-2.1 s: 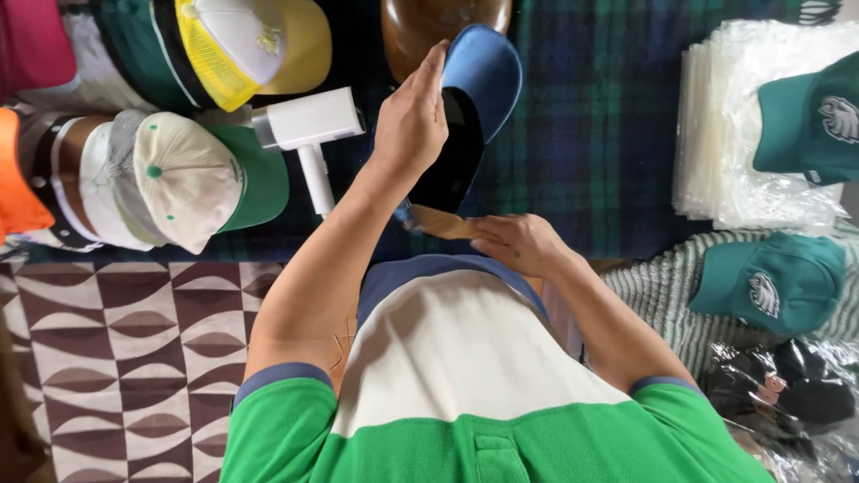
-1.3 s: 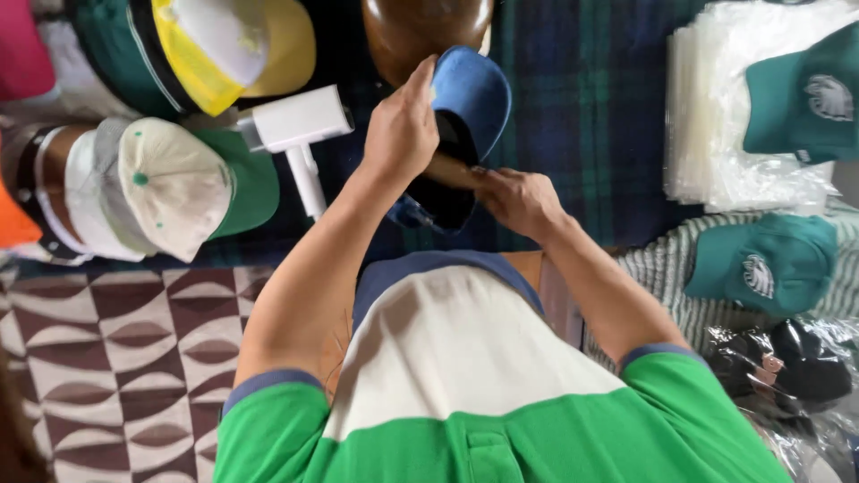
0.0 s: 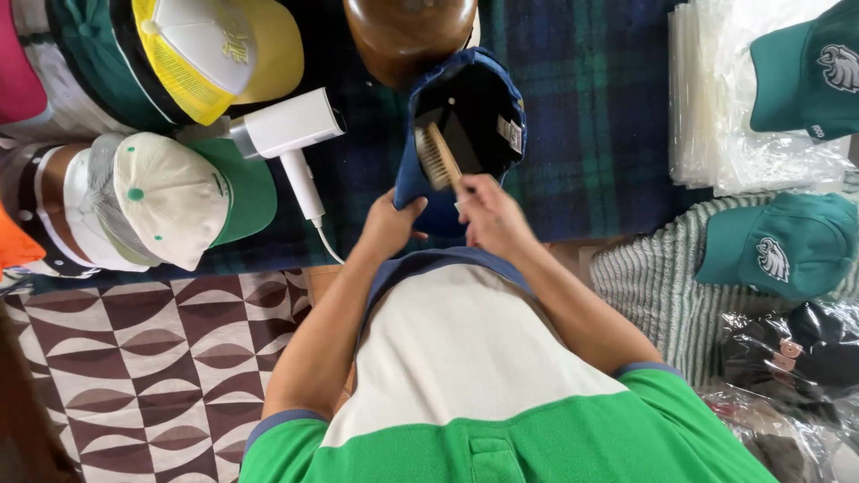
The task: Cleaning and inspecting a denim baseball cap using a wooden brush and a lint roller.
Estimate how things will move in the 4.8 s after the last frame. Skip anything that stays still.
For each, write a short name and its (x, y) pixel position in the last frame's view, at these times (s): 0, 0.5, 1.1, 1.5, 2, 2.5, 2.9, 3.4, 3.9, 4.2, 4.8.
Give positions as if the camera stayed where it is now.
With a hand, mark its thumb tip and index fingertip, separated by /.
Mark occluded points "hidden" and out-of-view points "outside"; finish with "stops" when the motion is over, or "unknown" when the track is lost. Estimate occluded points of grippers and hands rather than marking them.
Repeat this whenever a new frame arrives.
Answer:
blue denim baseball cap: (459, 137) (447, 161) (441, 146) (441, 143) (435, 159) (405, 131) (441, 159) (414, 125) (435, 108) (433, 108) (457, 101)
wooden brush: (446, 166) (490, 142) (467, 163) (441, 175) (477, 148) (489, 133) (472, 72) (488, 107) (489, 128) (468, 146) (469, 150)
left hand: (423, 199)/(415, 192) (415, 211)/(410, 206) (427, 208)/(423, 210) (413, 206)/(410, 209) (396, 176)/(394, 175) (369, 126)/(359, 120) (425, 128)/(415, 125) (373, 133)/(378, 122) (379, 122)/(375, 115) (378, 110)/(372, 105) (426, 66)/(418, 41)
right hand: (464, 195)/(459, 183) (500, 163)/(505, 155) (481, 191)/(478, 178) (460, 195)/(458, 185) (493, 166)/(494, 152) (503, 172)/(524, 164) (468, 121)/(477, 109) (489, 148)/(482, 148) (494, 169)/(504, 135) (480, 183)/(480, 151) (491, 167)/(481, 143)

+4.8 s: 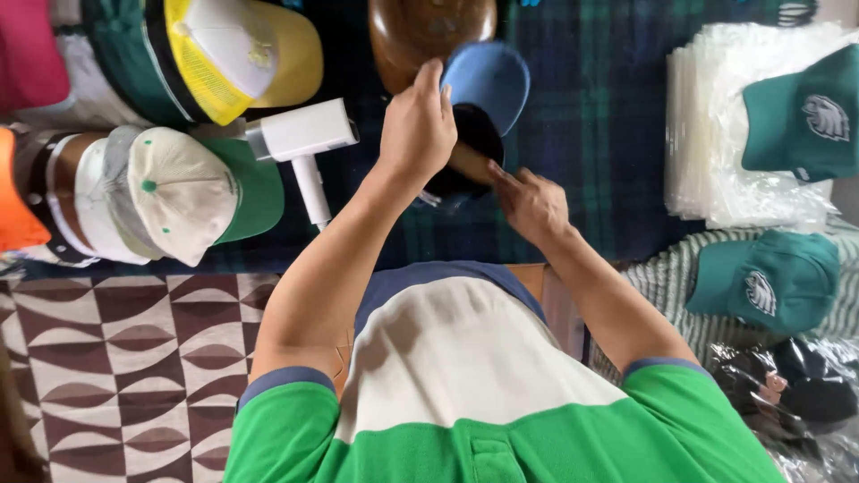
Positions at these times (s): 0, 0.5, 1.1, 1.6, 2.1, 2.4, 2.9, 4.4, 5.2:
blue denim baseball cap: (472, 121) (437, 137) (444, 175) (436, 185) (433, 172) (436, 176) (427, 167) (431, 162) (434, 164)
wooden brush: (481, 168) (488, 215) (468, 136) (531, 117) (551, 146) (557, 155) stops
white curved cap insert: (488, 70) (488, 70) (488, 70) (488, 70) (488, 70) (488, 70) (488, 70) (411, 171) (429, 167)
left hand: (447, 86)/(441, 63) (372, 109)/(362, 84) (420, 202)/(393, 141) (385, 214)/(355, 166) (407, 224)/(422, 242) (392, 210)/(360, 189) (397, 205)/(397, 202) (383, 209)/(368, 185) (431, 146)/(430, 119)
right hand: (498, 186)/(491, 163) (515, 224)/(505, 210) (476, 167)/(487, 158) (532, 152)/(539, 157) (536, 174)/(574, 152) (455, 213)/(503, 153) (467, 152)/(466, 116) (449, 161)/(446, 163) (438, 140)/(447, 148)

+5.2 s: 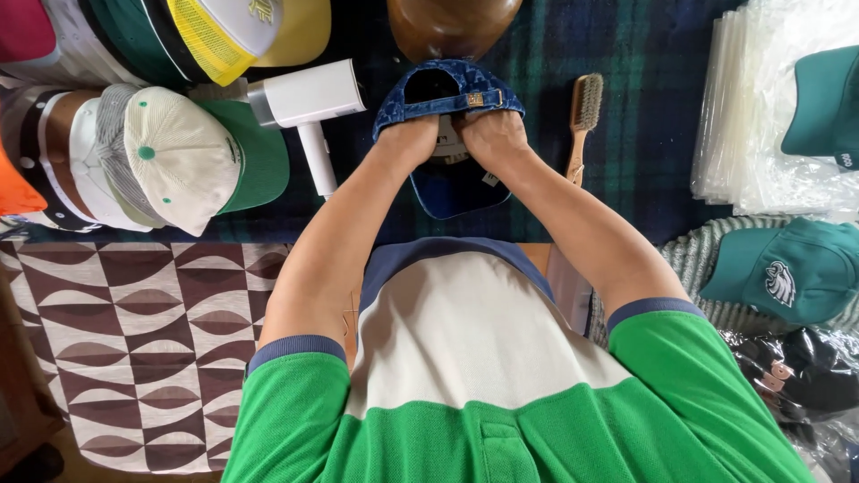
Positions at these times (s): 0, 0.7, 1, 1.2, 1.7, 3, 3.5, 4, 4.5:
white curved cap insert: (450, 141) (449, 149) (473, 140) (475, 140) (469, 141) (477, 135) (460, 149) (454, 149) (453, 149)
left hand: (445, 111)/(446, 80) (457, 102)/(455, 75) (458, 104)/(456, 78) (456, 105)/(454, 80) (459, 111)/(455, 87) (463, 137)/(464, 127) (458, 174)/(445, 157) (447, 178)/(436, 161) (450, 176)/(438, 147)
right hand: (455, 105)/(464, 114) (449, 149)/(460, 147) (431, 188)/(436, 165) (424, 187)/(428, 168) (421, 173)/(429, 163) (484, 157)/(492, 157) (485, 163)/(485, 164) (478, 170)/(479, 170) (471, 164)/(477, 165)

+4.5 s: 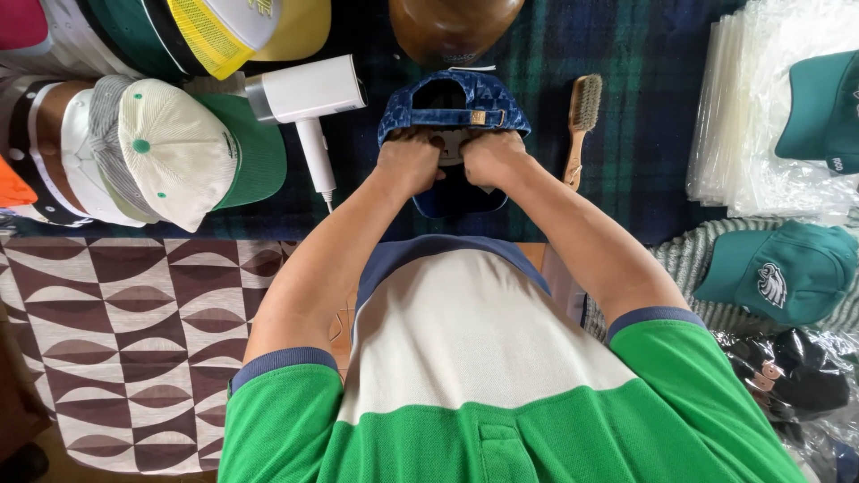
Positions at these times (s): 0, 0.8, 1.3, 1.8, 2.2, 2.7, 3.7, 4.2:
blue denim baseball cap: (452, 140) (446, 136) (450, 134) (459, 133) (458, 136) (464, 134) (502, 131) (466, 42)
white curved cap insert: (451, 148) (422, 146) (425, 143) (447, 146) (448, 146) (450, 143) (504, 129) hidden
left hand: (448, 175)/(436, 146) (384, 150)/(356, 142) (383, 130)/(375, 125) (399, 124)/(396, 120) (406, 118)/(406, 125) (410, 145)/(404, 123) (451, 90)/(450, 81) (406, 1)/outside
right hand: (468, 164)/(474, 164) (415, 136)/(426, 119) (410, 143)/(408, 129) (469, 169)/(476, 142) (470, 169)/(480, 144) (451, 156)/(472, 88) (499, 98)/(481, 81) (540, 4)/outside

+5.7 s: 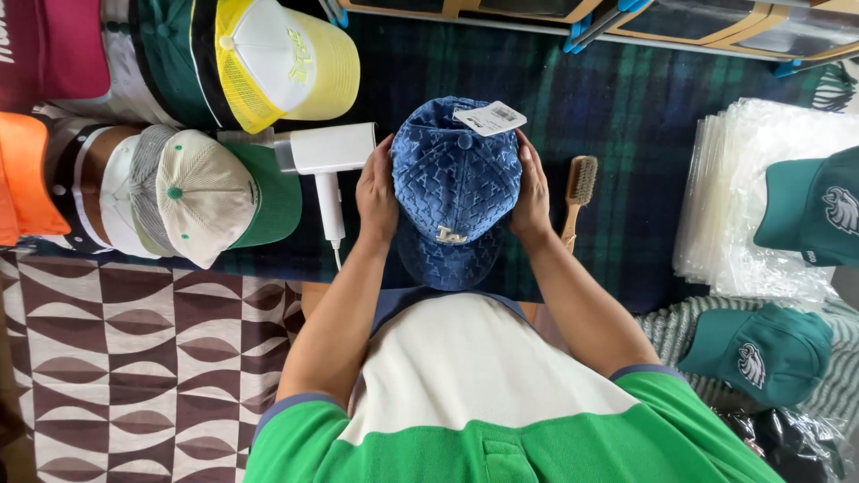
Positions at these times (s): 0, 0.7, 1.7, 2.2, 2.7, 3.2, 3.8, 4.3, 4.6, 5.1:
wooden brush: (577, 201) (577, 201) (577, 201) (577, 201) (577, 201) (580, 162) (576, 187) (524, 123) (500, 117) (522, 137)
left hand: (380, 152)/(394, 135) (384, 196)/(372, 175) (424, 107)/(439, 107) (420, 116)/(430, 115) (469, 121)/(466, 107) (417, 141)/(413, 142) (423, 185)/(445, 179) stops
right hand: (531, 149)/(523, 130) (521, 209)/(522, 182) (503, 120)/(488, 125) (500, 126)/(489, 121) (495, 127)/(483, 120) (552, 161)/(562, 158) (563, 221)/(576, 216) (542, 162)/(547, 142) (519, 152)/(519, 135) (542, 174)/(542, 152)

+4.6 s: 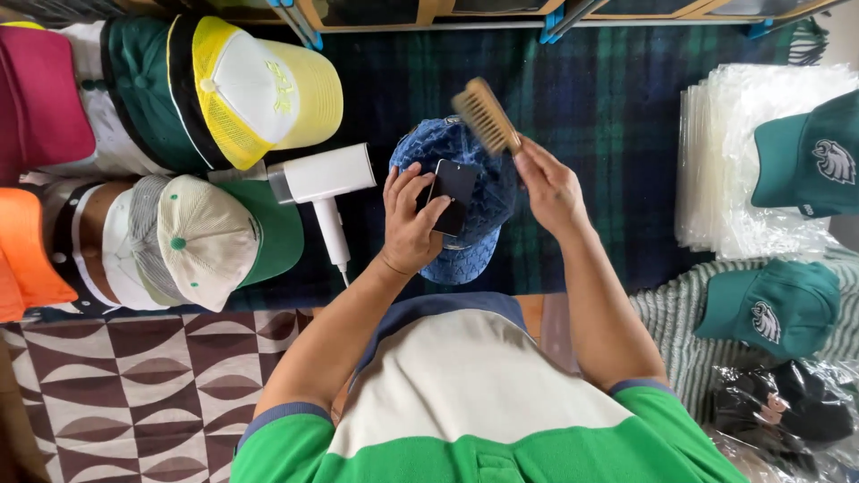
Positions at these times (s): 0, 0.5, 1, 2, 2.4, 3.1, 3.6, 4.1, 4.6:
wooden brush: (497, 127) (521, 144) (522, 158) (529, 157) (537, 207) (536, 188) (494, 176) (523, 129) (531, 156)
left hand: (433, 207)/(449, 198) (429, 212)/(447, 196) (430, 211)/(446, 196) (460, 239)/(440, 194) (423, 237)/(380, 208) (420, 245)/(419, 241) (444, 206)/(415, 172) (434, 210)/(412, 174) (432, 212)/(411, 175)
right hand: (519, 158)/(515, 140) (544, 177)/(541, 155) (534, 170)/(531, 164) (541, 188)/(540, 173) (541, 233)/(534, 228) (546, 213)/(540, 208) (514, 202)/(514, 188) (539, 151)/(542, 149) (547, 174)/(533, 180)

